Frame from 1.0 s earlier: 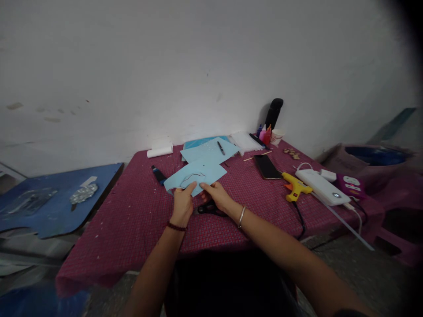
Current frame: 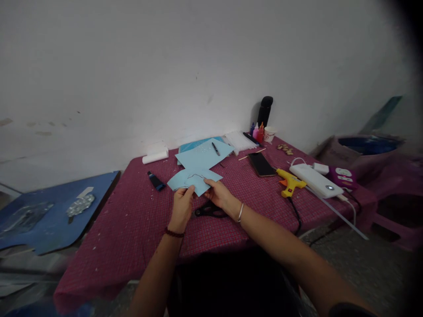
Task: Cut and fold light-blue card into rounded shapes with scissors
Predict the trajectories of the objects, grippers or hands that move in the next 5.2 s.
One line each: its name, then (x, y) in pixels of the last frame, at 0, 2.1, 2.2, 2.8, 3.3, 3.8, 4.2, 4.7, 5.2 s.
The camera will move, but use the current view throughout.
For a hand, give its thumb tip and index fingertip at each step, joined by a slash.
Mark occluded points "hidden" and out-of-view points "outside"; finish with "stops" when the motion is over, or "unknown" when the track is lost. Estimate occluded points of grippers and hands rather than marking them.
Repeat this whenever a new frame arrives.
light-blue card sheet with curved cut-out: (194, 180) (195, 179) (197, 176) (206, 166) (205, 165) (206, 166) (206, 168) (208, 163) (219, 157)
small rounded light-blue card piece: (197, 184) (193, 187) (196, 184) (208, 173) (208, 172) (207, 173) (204, 177) (211, 170) (214, 166)
left hand: (195, 186)/(194, 190) (197, 187)/(194, 186) (200, 187)/(194, 185) (175, 182)/(170, 178) (165, 181)/(167, 183) (176, 185)/(177, 187) (181, 186)/(181, 190) (173, 183)/(174, 186) (182, 190)/(187, 185)
right hand: (204, 180)/(203, 178) (198, 185)/(199, 185) (201, 182)/(202, 181) (212, 172)/(213, 171) (213, 171)/(214, 171) (212, 173)/(214, 175) (209, 176)/(210, 175) (215, 170)/(217, 169) (219, 166)/(219, 164)

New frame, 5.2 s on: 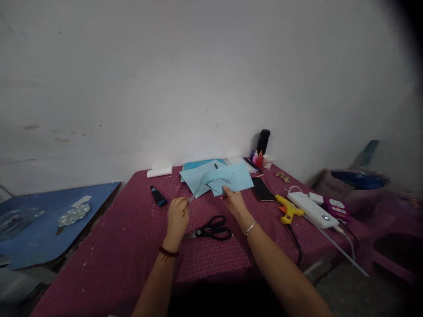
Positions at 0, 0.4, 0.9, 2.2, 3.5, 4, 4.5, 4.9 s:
light-blue card sheet with curved cut-out: (223, 178) (213, 189) (212, 196) (208, 195) (202, 199) (203, 200) (209, 186) (217, 182)
small rounded light-blue card piece: (218, 186) (218, 195) (215, 209) (212, 206) (209, 204) (210, 203) (218, 190) (213, 193)
left hand: (187, 206)/(192, 202) (177, 195)/(182, 207) (202, 214)/(204, 213) (200, 202)/(209, 212) unknown
right hand: (223, 186)/(223, 184) (222, 194)/(221, 193) (216, 204)/(216, 204) (214, 201)/(212, 198) (213, 200)/(211, 196) (212, 199)/(211, 197) (222, 187)/(222, 186) (218, 191)/(218, 189)

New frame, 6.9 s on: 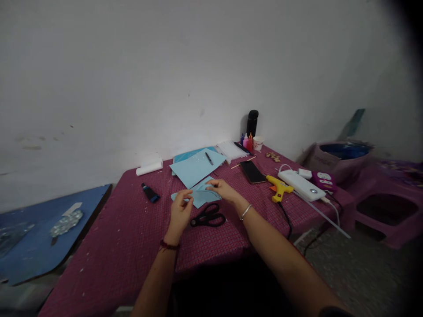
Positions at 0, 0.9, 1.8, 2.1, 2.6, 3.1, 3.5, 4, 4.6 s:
light-blue card sheet with curved cut-out: (198, 192) (194, 184) (195, 190) (194, 190) (195, 191) (195, 189) (202, 186) (196, 195) (193, 196)
small rounded light-blue card piece: (204, 195) (187, 191) (191, 192) (189, 191) (190, 192) (190, 192) (200, 180) (199, 196) (198, 199)
left hand: (194, 200)/(194, 192) (190, 195)/(190, 195) (195, 197)/(193, 200) (192, 196)/(191, 201) (192, 197)/(191, 195) (194, 197)/(192, 198) (193, 184)/(191, 181) (192, 209)/(191, 187) (190, 213)/(195, 206)
right hand: (205, 189)/(205, 191) (207, 183)/(209, 182) (200, 190)/(201, 192) (200, 190)/(200, 184) (199, 195)/(201, 193) (199, 191)/(201, 192) (205, 174)/(207, 174) (203, 187)/(199, 188) (205, 192)/(199, 191)

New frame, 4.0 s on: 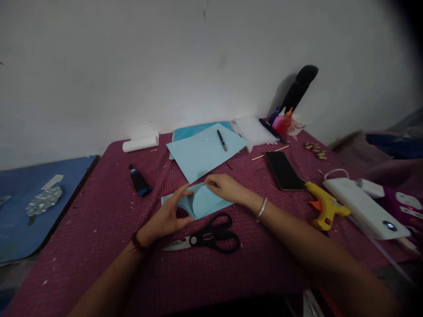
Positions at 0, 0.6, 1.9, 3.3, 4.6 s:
light-blue card sheet with curved cut-out: (198, 199) (195, 197) (198, 192) (204, 191) (196, 171)
left hand: (192, 220)/(192, 187) (188, 223)/(196, 213) (194, 213)/(204, 208) (205, 211)/(204, 211) (188, 187)/(188, 193)
right hand: (210, 186)/(204, 188) (211, 193)/(203, 189) (212, 213)/(207, 210) (220, 210)/(214, 215) (221, 211)/(205, 194)

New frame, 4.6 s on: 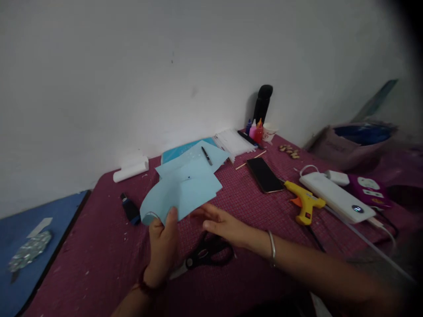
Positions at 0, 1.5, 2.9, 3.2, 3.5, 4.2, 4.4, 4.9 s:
light-blue card sheet with curved cut-out: (182, 191) (198, 229) (200, 225) (200, 224) (210, 233) (206, 224) (206, 224) (212, 243)
left hand: (175, 208)/(177, 213) (195, 229)/(193, 212) (185, 224)/(185, 210) (187, 228)/(185, 213) (179, 229)/(181, 220) (185, 224)/(183, 230) (184, 224)/(180, 232) (194, 235)/(193, 244)
right hand: (204, 226)/(192, 212) (199, 218)/(198, 210) (203, 222)/(201, 218) (204, 220)/(203, 212) (208, 214)/(209, 214) (220, 205)/(209, 207) (220, 205)/(209, 208) (205, 221)/(199, 217)

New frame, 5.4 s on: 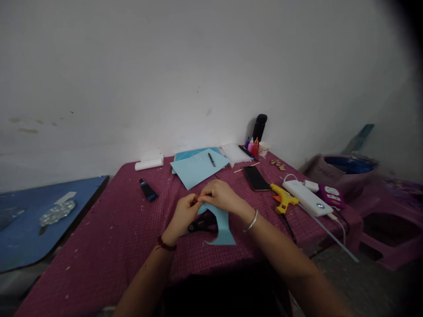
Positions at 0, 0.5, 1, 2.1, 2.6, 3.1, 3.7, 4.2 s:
light-blue card sheet with curved cut-out: (217, 217) (197, 217) hidden (196, 191) (201, 188) stops
small rounded light-blue card piece: (223, 202) (223, 202) (223, 202) (198, 191) stops
left hand: (204, 202)/(203, 204) (183, 199)/(178, 211) unknown
right hand: (200, 198)/(203, 202) (209, 195)/(215, 201) (220, 187)/(220, 190) (201, 189)/(200, 187) (198, 193)/(193, 189) (197, 194)/(192, 191) (197, 193)/(192, 186) (196, 191)/(191, 184)

